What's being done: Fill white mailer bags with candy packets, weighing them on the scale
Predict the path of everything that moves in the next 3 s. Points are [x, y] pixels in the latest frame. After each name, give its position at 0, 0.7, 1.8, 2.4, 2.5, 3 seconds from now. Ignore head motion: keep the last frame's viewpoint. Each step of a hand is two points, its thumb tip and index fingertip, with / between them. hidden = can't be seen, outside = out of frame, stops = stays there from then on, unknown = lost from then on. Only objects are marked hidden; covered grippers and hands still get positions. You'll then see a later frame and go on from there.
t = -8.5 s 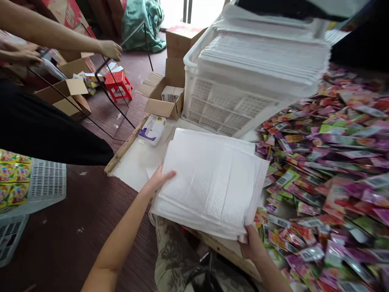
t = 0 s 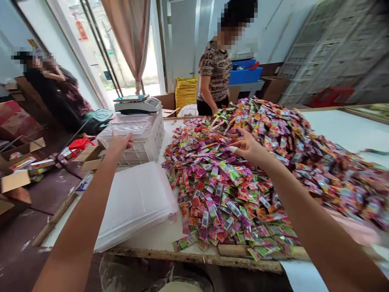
pile of pink and purple candy packets: [249, 166] [246, 159] [247, 155] [246, 148] [244, 148] [256, 152]
left hand: [131, 134]/[113, 131] [205, 236]/[197, 200] [215, 228]/[208, 198] [247, 216]/[238, 200] [252, 217]/[243, 200] [239, 233]/[237, 205]

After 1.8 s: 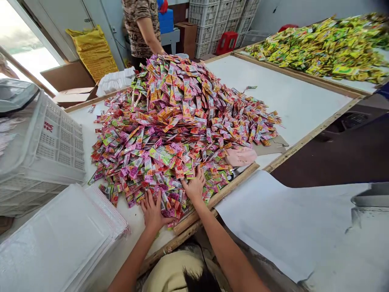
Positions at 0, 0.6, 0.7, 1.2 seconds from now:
pile of pink and purple candy packets: [176, 134] [175, 125] [174, 126] [182, 127]
left hand: [173, 216]/[159, 192] [192, 190]/[184, 177] [196, 187]/[187, 174] [190, 209]/[184, 184]
right hand: [182, 179]/[189, 171] [200, 157]/[206, 148] [203, 154]/[209, 146] [211, 153]/[215, 146]

